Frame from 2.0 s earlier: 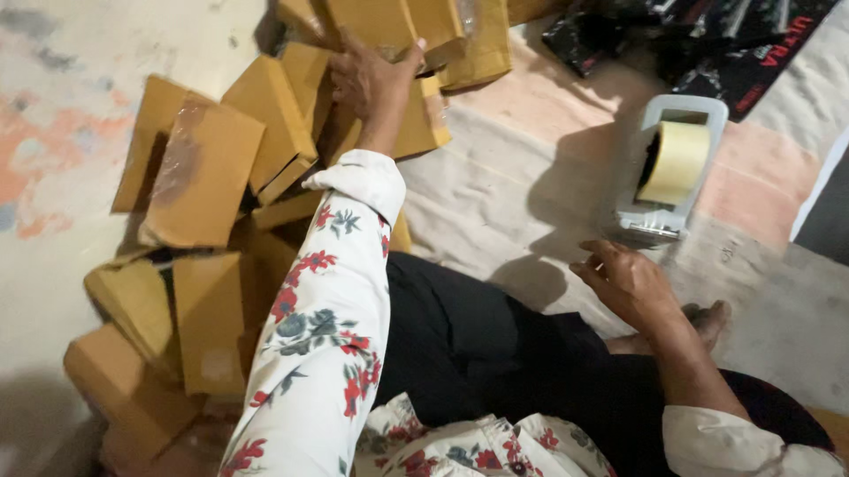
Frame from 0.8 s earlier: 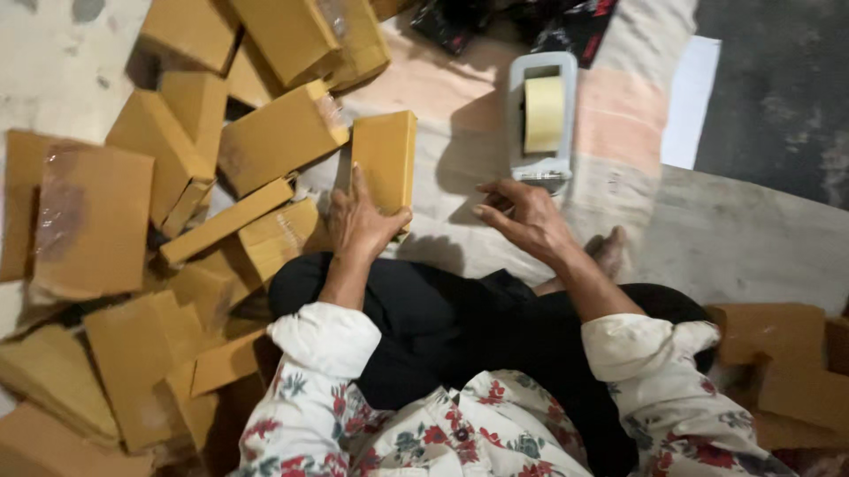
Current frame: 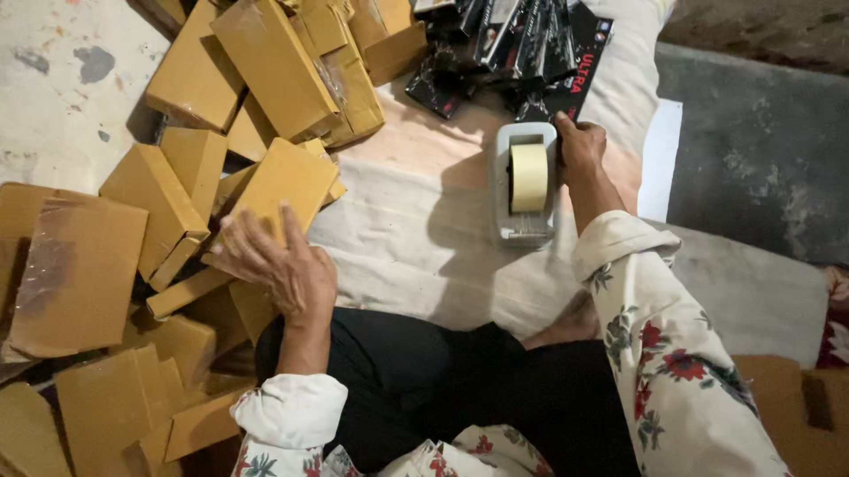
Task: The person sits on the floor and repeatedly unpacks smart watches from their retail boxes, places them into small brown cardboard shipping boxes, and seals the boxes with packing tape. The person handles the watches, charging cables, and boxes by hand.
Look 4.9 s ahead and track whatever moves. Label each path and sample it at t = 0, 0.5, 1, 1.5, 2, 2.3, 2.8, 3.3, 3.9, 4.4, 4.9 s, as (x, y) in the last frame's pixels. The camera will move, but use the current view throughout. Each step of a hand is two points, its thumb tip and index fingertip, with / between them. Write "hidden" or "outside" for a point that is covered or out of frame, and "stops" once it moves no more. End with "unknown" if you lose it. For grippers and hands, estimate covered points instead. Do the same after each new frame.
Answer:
black ULTRA watch box (printed lid): (568, 73) (628, 95) (407, 226) (423, 218) (432, 220) (435, 226) (418, 218) (381, 216) (382, 256) stops
white box tray with smart watch, strap and cable: hidden hidden (418, 223) (435, 220) (443, 234) (447, 240) (452, 250) (451, 221) (427, 205) (428, 203) (440, 217)
left hand: (309, 246)/(284, 204) (331, 226)/(305, 208) (416, 224)/(413, 220) (402, 210)/(418, 220) (436, 235)/(429, 237) (440, 236)/(433, 242) (420, 235)/(409, 234) (406, 202)/(377, 181) (373, 185)/(381, 188) (358, 184)/(389, 185) (374, 195)/(394, 198)
right hand: (559, 113)/(565, 128) (670, 137)/(677, 137) (445, 270)/(453, 248) (469, 223)/(455, 228) (440, 246)/(436, 237) (442, 249)/(432, 246) (480, 253)/(475, 256) (467, 237)/(463, 229) (453, 233)/(447, 226) (464, 227)/(461, 220) (497, 203)/(493, 218)

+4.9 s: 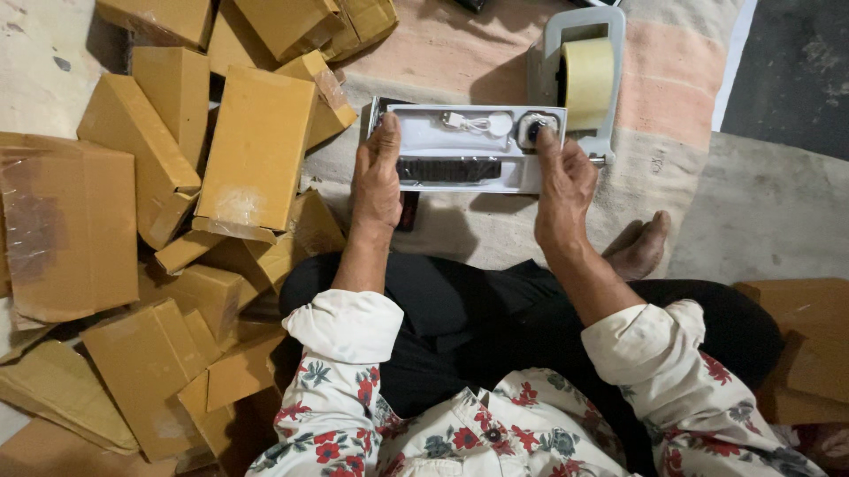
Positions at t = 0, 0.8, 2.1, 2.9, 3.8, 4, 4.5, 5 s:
black ULTRA watch box (printed lid): (405, 205) (405, 205) (405, 205) (390, 144) (382, 133) (384, 111) (494, 134) (479, 151)
white box tray with smart watch, strap and cable: (474, 150) (527, 189) (486, 116) (514, 91) (530, 79) (509, 110) hidden hidden
left hand: (390, 126)/(413, 126) (440, 146)/(460, 157) (382, 123)/(420, 109) (424, 173)/(366, 124) (402, 151)/(385, 127) (388, 146)/(387, 91) (493, 201)/(485, 105) (482, 205)/(476, 120)
right hand: (547, 129)/(540, 148) (428, 214)/(464, 132) (546, 146)/(571, 110) (559, 125)/(563, 108) (583, 116)/(582, 99) (564, 126)/(563, 107) (534, 142)/(527, 124) (507, 158)/(500, 138)

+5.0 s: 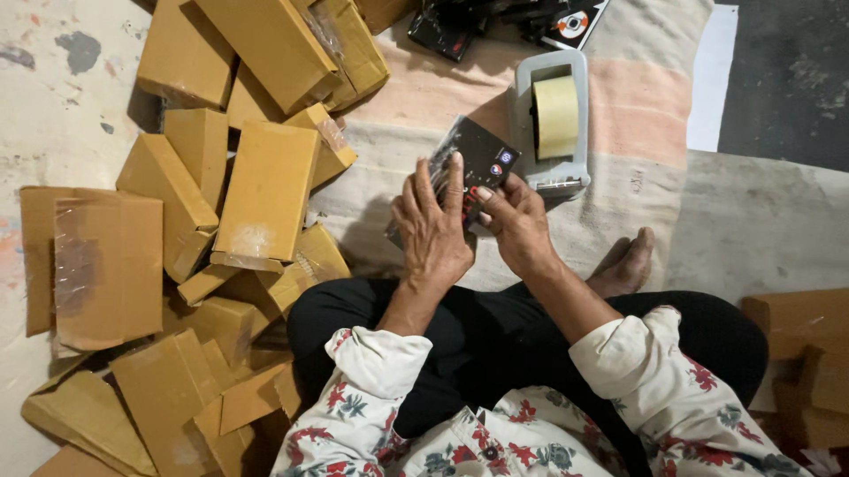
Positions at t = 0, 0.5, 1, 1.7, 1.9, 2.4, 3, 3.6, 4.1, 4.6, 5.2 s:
small brown cardboard shipping box: (267, 193) (267, 193) (267, 193) (253, 183) (250, 181) (395, 208) (443, 223) (448, 236) (445, 234) (440, 232) (437, 219)
black ULTRA watch box (printed lid): (458, 183) (445, 199) (432, 180) (457, 166) (453, 148) (455, 138) stops
left hand: (466, 233)/(453, 157) (433, 180)/(421, 187) (413, 173)/(408, 177) (304, 195)/(202, 152) (304, 202)/(205, 150) (370, 242)/(382, 185) (438, 218)/(418, 184) (443, 218)/(439, 186) (412, 195)/(428, 194) (395, 193)/(419, 188) (406, 192)/(416, 183)
right hand: (483, 188)/(477, 171) (455, 217)/(453, 214) (454, 218)/(451, 217) (460, 213)/(467, 199) (460, 214)/(477, 200) (442, 233)/(446, 216) (464, 196)/(486, 152) (484, 179)/(482, 200) (485, 183)/(473, 191) (465, 199)/(468, 171) (463, 205)/(476, 176)

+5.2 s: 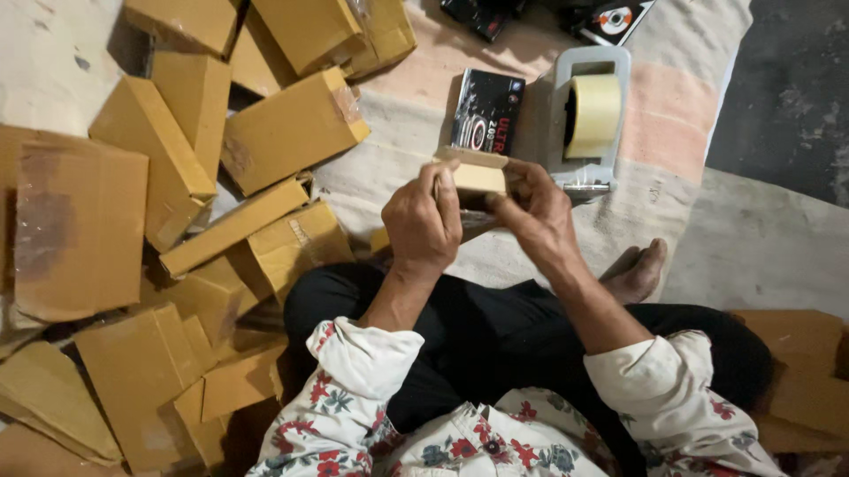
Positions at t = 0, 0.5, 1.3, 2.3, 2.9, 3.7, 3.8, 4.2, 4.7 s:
small brown cardboard shipping box: (470, 205) (416, 185) (445, 192) (456, 213) (453, 213) (457, 209) (452, 210) (460, 200) (474, 216)
black ULTRA watch box (printed lid): (486, 119) (487, 124) (538, 40) (466, 134) (460, 167) (454, 162) (458, 164) hidden hidden
left hand: (444, 173)/(452, 165) (370, 137)/(387, 134) (395, 129)/(425, 139) (414, 128)/(430, 144) (447, 147)/(443, 151) (431, 130)/(448, 141) (440, 136)/(445, 143) (453, 147)/(442, 138) (456, 157)/(443, 149)
right hand: (494, 193)/(506, 164) (483, 163)/(521, 145) (551, 77)/(560, 54) (468, 168)/(524, 88) (471, 185)/(481, 166) (475, 178)/(470, 159) (472, 187)/(468, 161) (470, 202)/(534, 145) (492, 183)/(505, 155)

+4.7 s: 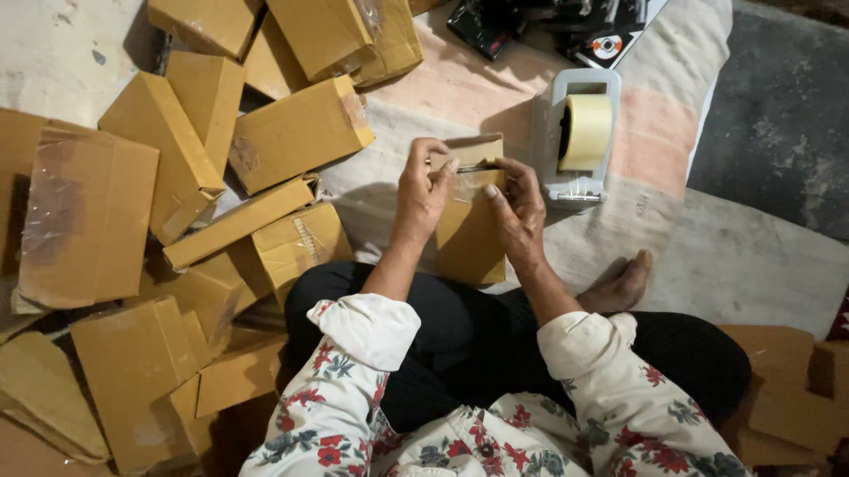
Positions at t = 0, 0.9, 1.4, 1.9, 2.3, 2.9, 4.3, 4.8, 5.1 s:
small brown cardboard shipping box: (470, 219) (478, 229) (534, 260) (524, 259) (481, 219) (472, 213) (470, 212) (455, 199) (445, 216)
left hand: (455, 162)/(443, 154) (483, 198)/(489, 179) (567, 254)/(578, 235) (546, 250)/(556, 233) (518, 183)/(534, 167) (514, 182)/(536, 176) (509, 183)/(537, 167) (483, 158)/(499, 139) (451, 200)/(452, 170)
right hand: (488, 188)/(501, 163) (593, 191)/(601, 188) (594, 181)/(586, 190) (594, 175)/(588, 183) (600, 184)/(591, 189) (603, 187)/(592, 197) (627, 237)/(575, 237) (545, 252)/(538, 266) (527, 222)/(516, 234)

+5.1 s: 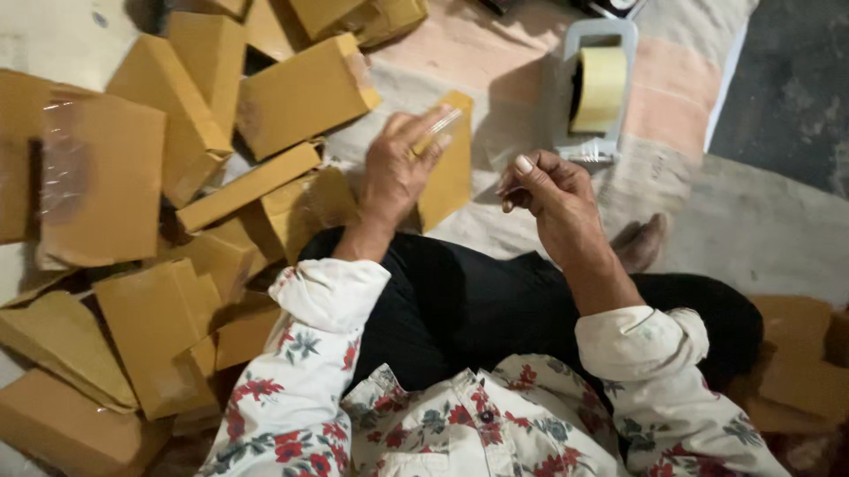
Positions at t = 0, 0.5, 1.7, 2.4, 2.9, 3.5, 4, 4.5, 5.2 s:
small brown cardboard shipping box: (442, 162) (450, 169) (438, 171) (448, 133) (436, 132) (435, 126) (442, 115) (439, 116) (452, 126)
left hand: (447, 145)/(447, 112) (466, 178)/(406, 109) (432, 156)/(413, 123) (407, 115)/(381, 114) (427, 94)/(402, 105) (439, 111)/(394, 87) (438, 101)/(406, 85) (438, 94)/(401, 83) (462, 103)/(426, 89)
right hand: (526, 161)/(515, 175) (484, 169)/(481, 186) (468, 207)/(478, 213) (474, 128)/(518, 110) (438, 102)/(456, 102) (455, 110)/(482, 82) (447, 104)/(489, 89) (454, 99)/(486, 93) (466, 113)/(482, 108)

